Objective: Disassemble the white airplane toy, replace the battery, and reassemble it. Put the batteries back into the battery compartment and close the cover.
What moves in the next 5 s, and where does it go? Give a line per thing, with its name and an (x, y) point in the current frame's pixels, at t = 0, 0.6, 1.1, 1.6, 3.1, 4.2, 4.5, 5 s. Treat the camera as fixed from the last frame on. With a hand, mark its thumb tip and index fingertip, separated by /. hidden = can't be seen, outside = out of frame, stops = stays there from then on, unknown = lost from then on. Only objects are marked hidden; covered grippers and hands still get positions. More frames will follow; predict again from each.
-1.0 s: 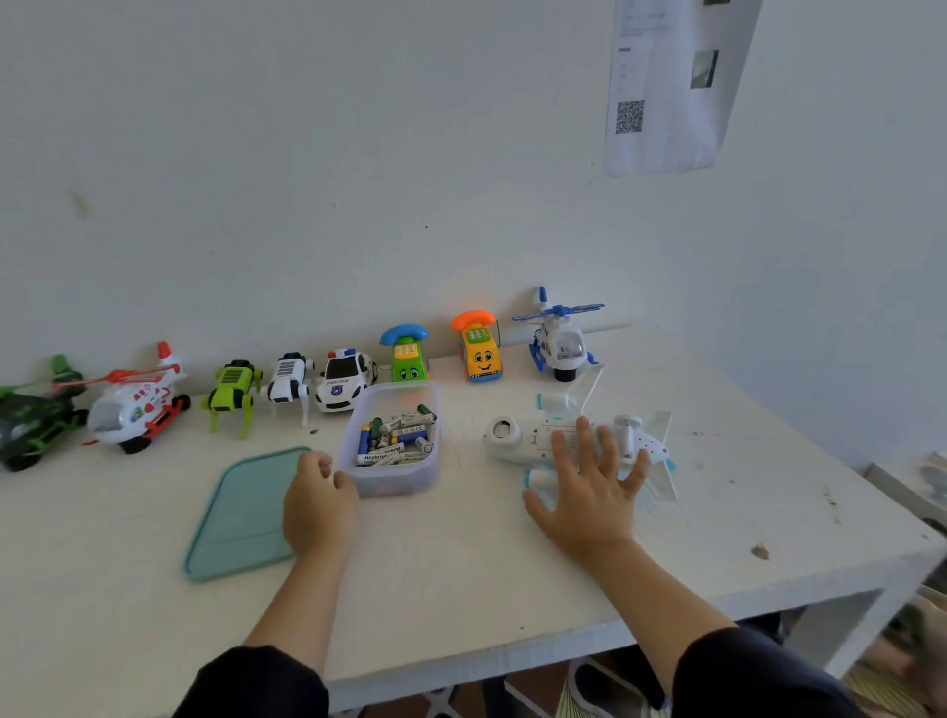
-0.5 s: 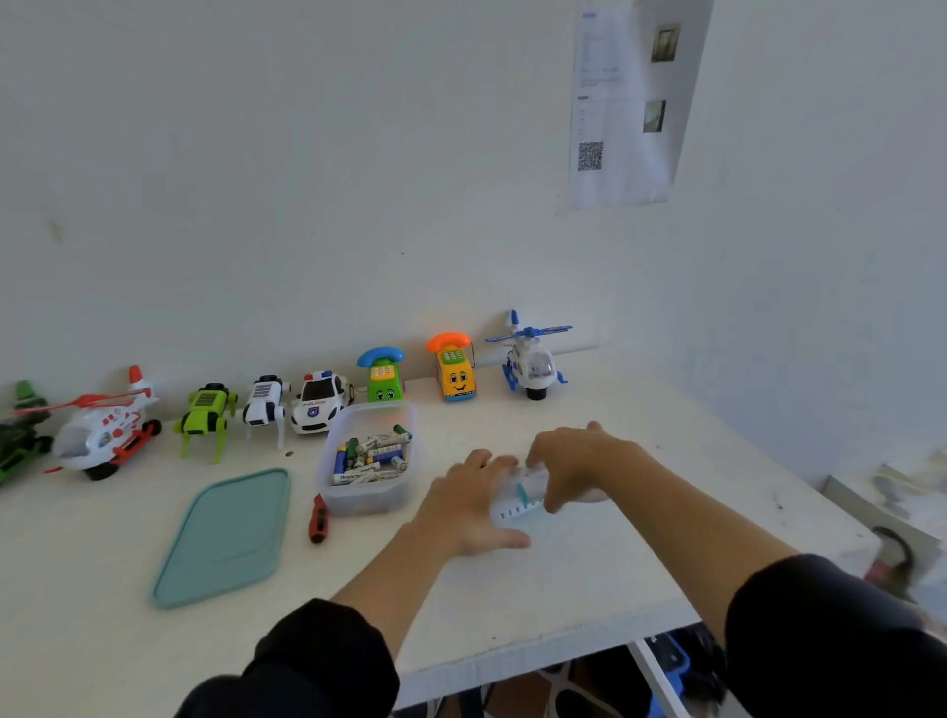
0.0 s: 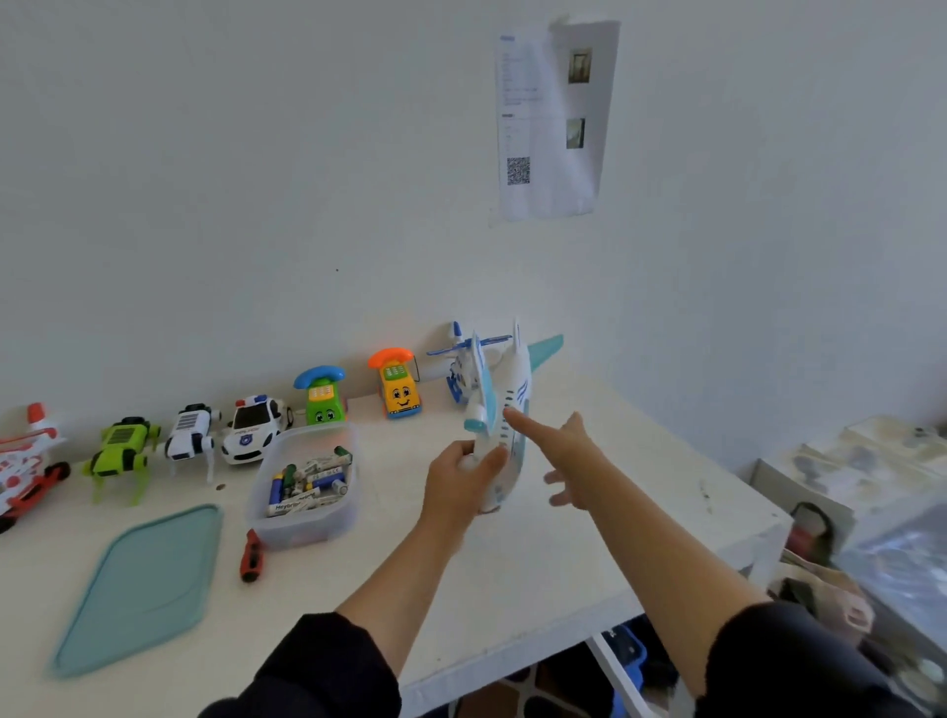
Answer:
white and teal toy airplane: (505, 415) (590, 384) (571, 362) (550, 347) (548, 363) stops
teal plastic lid: (141, 586) (141, 586) (141, 586) (141, 586) (141, 586) (141, 586) (151, 580) (309, 453)
left hand: (504, 442)/(493, 444) (455, 458)/(445, 454) (457, 454)/(449, 445) (454, 444)/(441, 449) (214, 544)/(194, 538) (224, 502)/(210, 499) (197, 534)/(204, 522) (228, 422)/(238, 418)
right hand: (497, 410)/(561, 413) (575, 424)/(600, 385) (545, 391)/(575, 359) (525, 372)/(557, 345) (342, 487)/(354, 459) (351, 483)/(349, 467) (356, 478)/(346, 470) (356, 470)/(341, 483)

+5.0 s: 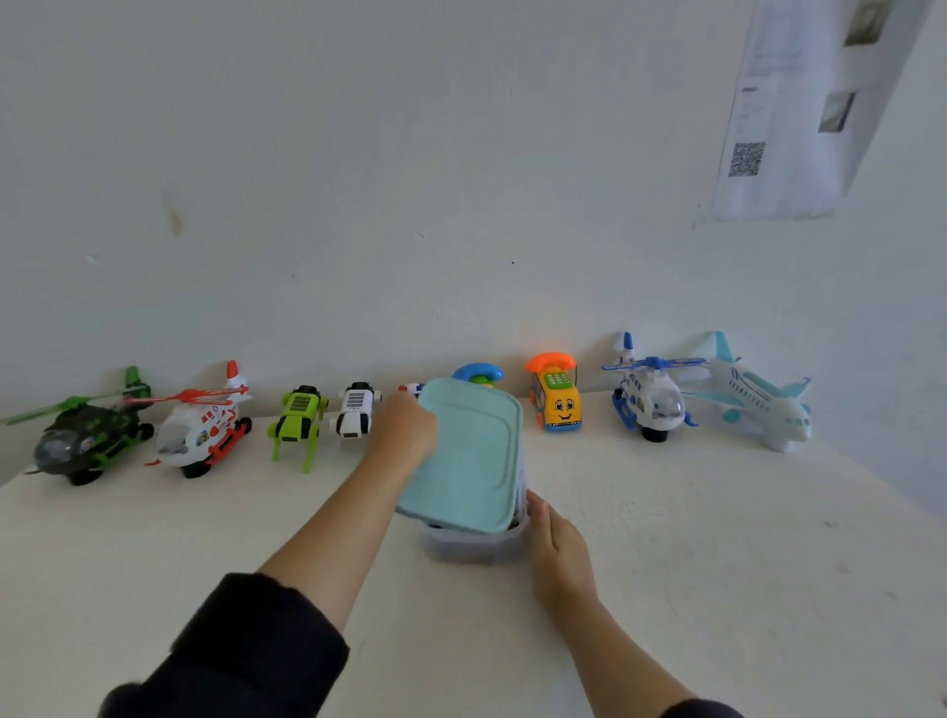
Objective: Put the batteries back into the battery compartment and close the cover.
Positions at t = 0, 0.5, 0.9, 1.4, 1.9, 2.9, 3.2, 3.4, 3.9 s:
teal plastic lid: (463, 454) (478, 476) (476, 481) (472, 495) (466, 503) (490, 572) (479, 572) (474, 560) (473, 507)
clear plastic battery box: (473, 539) (477, 540) (475, 545) (473, 565) (468, 581) (503, 651) (502, 651) (477, 605) (493, 560)
left hand: (408, 417)/(414, 412) (437, 457)/(427, 441) (430, 451)/(426, 426) (424, 483)/(406, 454) (404, 501)/(402, 489) (504, 476)/(465, 486) (532, 516)/(501, 496) (554, 567)/(516, 517) (507, 565)/(524, 502)
right hand: (537, 497)/(510, 503) (524, 504)/(505, 502) (520, 505)/(502, 498) (513, 511)/(497, 521) (523, 530)/(514, 543) (572, 519)/(560, 505) (575, 532)/(546, 504) (566, 519)/(542, 501) (563, 541)/(561, 517)

